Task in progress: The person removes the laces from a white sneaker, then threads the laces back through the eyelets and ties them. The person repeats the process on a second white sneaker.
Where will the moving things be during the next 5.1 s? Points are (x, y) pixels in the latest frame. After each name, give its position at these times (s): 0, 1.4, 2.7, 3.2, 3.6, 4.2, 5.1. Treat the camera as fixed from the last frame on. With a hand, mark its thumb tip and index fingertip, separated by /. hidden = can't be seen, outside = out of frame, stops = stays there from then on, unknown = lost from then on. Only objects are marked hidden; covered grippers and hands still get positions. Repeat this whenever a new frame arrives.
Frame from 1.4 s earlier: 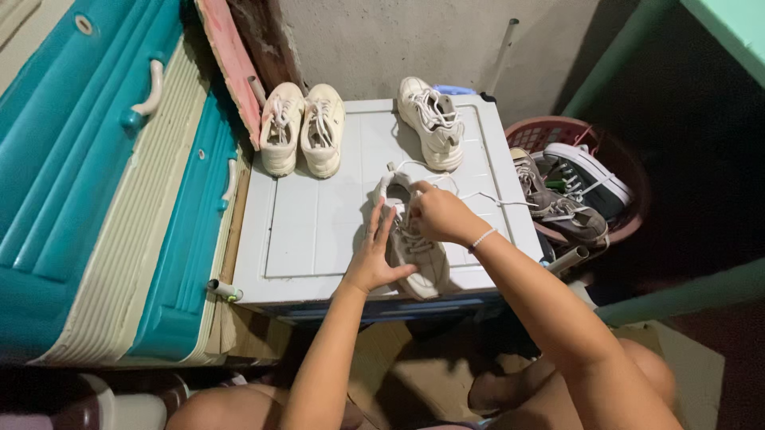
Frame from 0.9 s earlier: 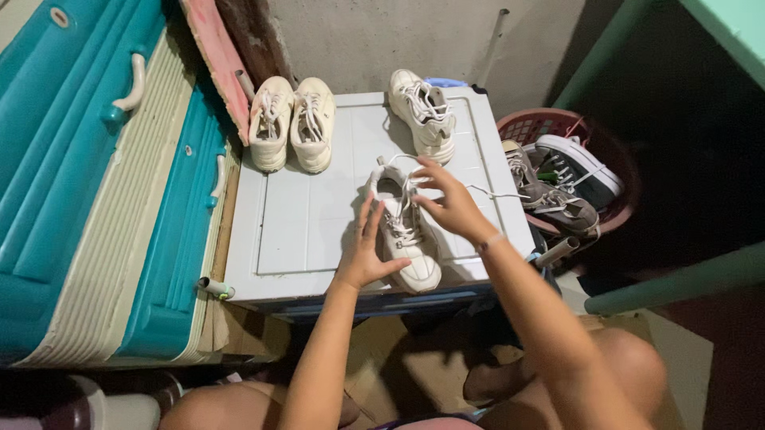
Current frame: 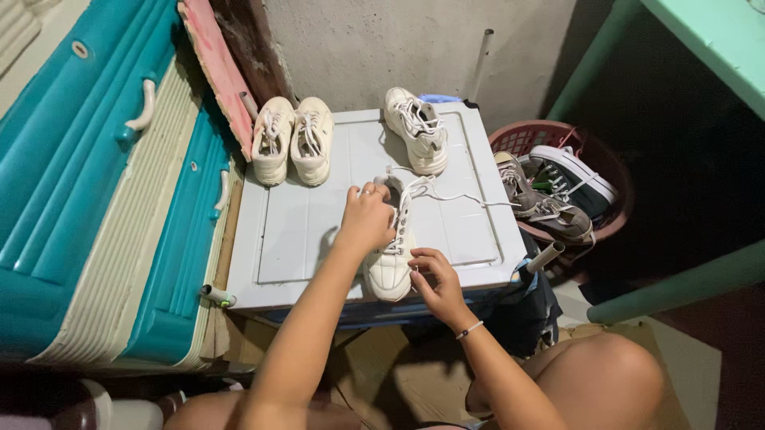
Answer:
white sneaker: (391, 241) (360, 239) (378, 233) (380, 234) (389, 238) (388, 223) (388, 223)
white shoelace: (423, 193) (401, 221) (446, 195) (441, 185) (453, 196) (469, 204) (426, 207)
left hand: (386, 230)/(385, 227) (384, 240)/(383, 233) (370, 236)/(376, 234) (380, 244)/(384, 239) (396, 234)/(401, 228) (428, 234)/(430, 233) (421, 220)/(421, 217)
right hand: (413, 274)/(411, 265) (407, 221)/(402, 223) (548, 128)/(532, 136) (533, 107)/(517, 112) (581, 113)/(559, 127) (612, 110)/(587, 126) (401, 230)/(402, 226)

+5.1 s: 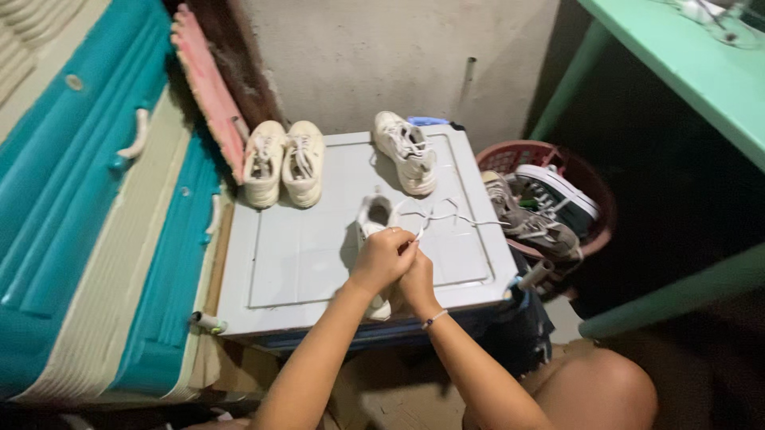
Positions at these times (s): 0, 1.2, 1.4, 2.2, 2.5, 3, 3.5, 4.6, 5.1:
white sneaker: (375, 245) (329, 280) (331, 279) (340, 277) (341, 273) (349, 282) (353, 274) stops
white shoelace: (418, 233) (359, 250) (362, 243) (403, 222) (416, 236) (426, 229) (444, 225) (364, 250) (360, 242)
left hand: (414, 245)/(413, 241) (340, 255)/(338, 255) (336, 260)/(337, 252) (337, 263)/(336, 257) (334, 258)/(338, 252) (389, 238)/(401, 231) (351, 243)/(351, 240) (353, 261)/(353, 255) (353, 262)/(355, 254)
right hand: (395, 254)/(396, 250) (372, 241)/(366, 245) (382, 216)/(373, 223) (530, 114)/(518, 129) (550, 160)/(536, 167) (575, 152)/(564, 161) (636, 120)/(612, 127) (367, 260)/(368, 258) (365, 262)/(366, 260)

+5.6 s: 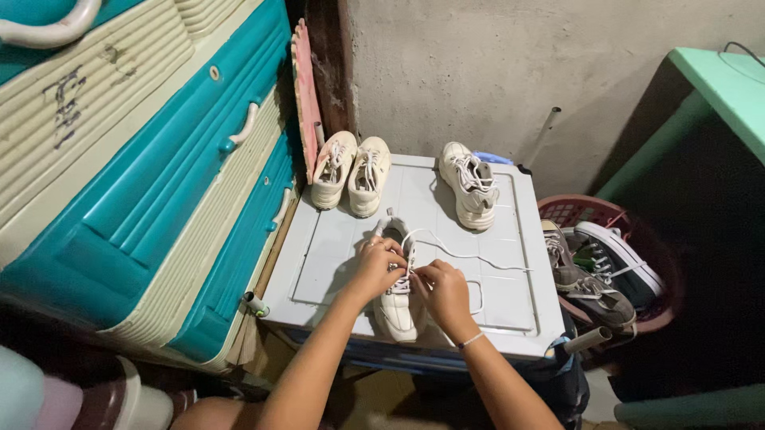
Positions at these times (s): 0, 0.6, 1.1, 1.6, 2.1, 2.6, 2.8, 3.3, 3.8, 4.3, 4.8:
white sneaker: (396, 285) (398, 285) (402, 275) (403, 275) (407, 275) (407, 278) (406, 274) (405, 273) (402, 277) (405, 271) (401, 269)
white shoelace: (411, 265) (414, 249) (399, 214) (409, 229) (420, 225) (428, 227) stops
left hand: (403, 272)/(404, 268) (405, 274)/(405, 269) (372, 155)/(375, 142) (390, 191)/(389, 179) (397, 245)/(398, 244) (410, 235)/(411, 231) (397, 279)/(395, 269) (392, 254)/(396, 247) (409, 295)/(384, 239) (409, 298)/(386, 238) (401, 288)/(386, 238)
right hand: (413, 276)/(416, 274) (401, 296)/(411, 288) (392, 335)/(398, 315) (395, 335)/(399, 312) (395, 332)/(401, 311) (398, 334)/(401, 311) (398, 332)/(401, 310) (396, 334)/(401, 311) (403, 261)/(391, 251) (401, 240)/(399, 233) (418, 296)/(427, 275)

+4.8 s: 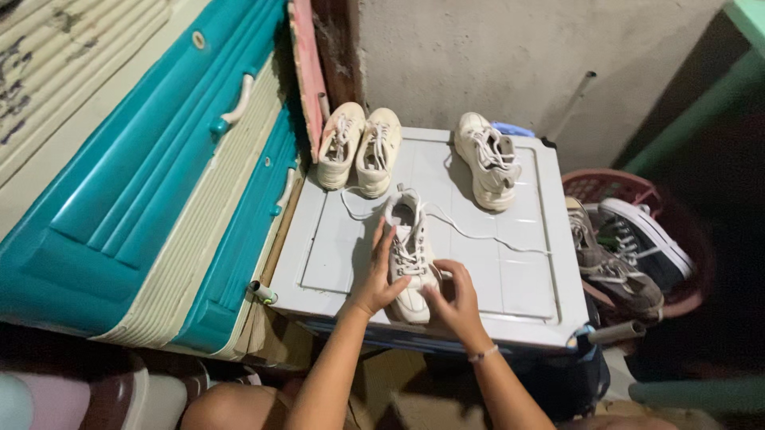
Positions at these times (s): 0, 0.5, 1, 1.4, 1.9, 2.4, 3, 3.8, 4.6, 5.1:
white sneaker: (410, 260) (412, 266) (409, 265) (414, 267) (414, 266) (413, 264) (415, 266) (419, 291) (419, 275) (419, 275)
white shoelace: (422, 221) (422, 221) (440, 231) (439, 227) (447, 223) (453, 208) (479, 203) hidden (533, 354) (570, 288)
left hand: (410, 280)/(394, 227) (402, 248)/(408, 229) (414, 238)/(418, 234) (420, 224)/(413, 221) (424, 209)/(422, 214) (424, 131)/(433, 148) (439, 73)/(451, 100) (505, 259)/(519, 285) (360, 116)/(397, 101) (501, 60)/(529, 38)
right hand: (428, 288)/(438, 266) (433, 279)/(438, 266) (431, 279)/(438, 267) (413, 299)/(439, 257) (416, 294)/(437, 258) (418, 293)/(437, 257) (419, 292)/(437, 257) (422, 283)/(452, 243) (654, 172)/(608, 186) outside/(726, 182)

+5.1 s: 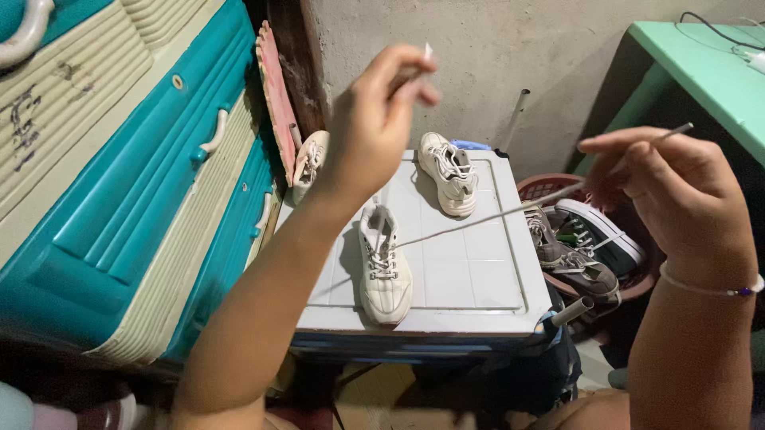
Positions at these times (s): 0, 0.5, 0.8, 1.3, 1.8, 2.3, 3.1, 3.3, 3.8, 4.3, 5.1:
white sneaker: (384, 266) (384, 266) (384, 266) (387, 282) (380, 281) (378, 273) (380, 267) (382, 266) (386, 272) (390, 265) (387, 246)
white shoelace: (460, 226) (475, 232) (476, 220) (383, 246) (373, 274) (371, 273) (371, 265) (372, 264) (378, 273) (379, 273) (379, 179)
left hand: (416, 78)/(433, 61) (373, 209)/(392, 208) (366, 245)/(369, 235) (370, 276)/(367, 261) (369, 271)/(366, 259) (367, 275)/(367, 262) (374, 268)/(370, 255) (373, 268)/(370, 256) (368, 276)/(366, 253) (371, 269)/(365, 254) (373, 267)/(370, 254)
right hand: (633, 148)/(593, 156) (641, 159)/(614, 149) (654, 118)/(614, 126) (557, 168)/(531, 156) (377, 269)/(380, 267) (371, 275)/(380, 276) (376, 270)/(381, 267) (378, 272)/(380, 267) (378, 256)/(373, 254) (380, 253)/(384, 251) (391, 43)/(388, 43)

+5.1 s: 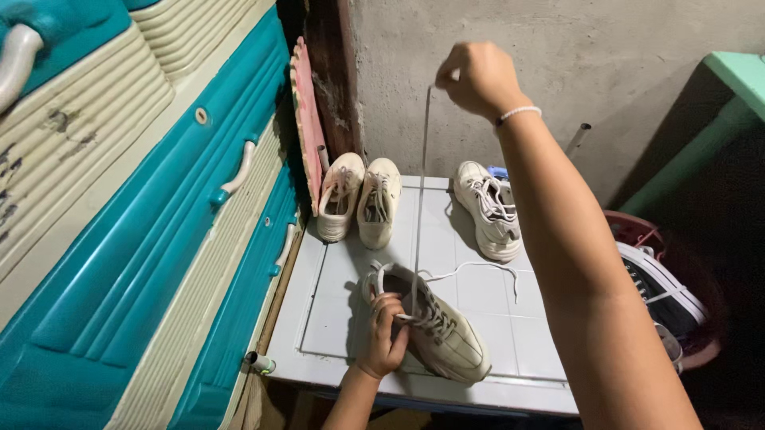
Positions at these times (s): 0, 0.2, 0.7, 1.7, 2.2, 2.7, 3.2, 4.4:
white sneaker: (432, 324) (429, 325) (429, 323) (428, 334) (429, 337) (416, 346) stops
white shoelace: (420, 233) (409, 222) (391, 220) (419, 322) stops
left hand: (405, 327)/(402, 313) (410, 325)/(406, 310) (410, 326)/(404, 310) (411, 330)/(406, 310) (410, 331)/(406, 316) (400, 313)/(406, 303) (419, 366)/(395, 321) (397, 339)/(394, 333)
right hand: (442, 82)/(439, 82) (422, 66)/(420, 65) (381, 34)/(376, 37) (429, 334)/(428, 322) (426, 330)/(422, 315) (438, 334)/(432, 326) (416, 320)/(416, 314) (411, 320)/(405, 307)

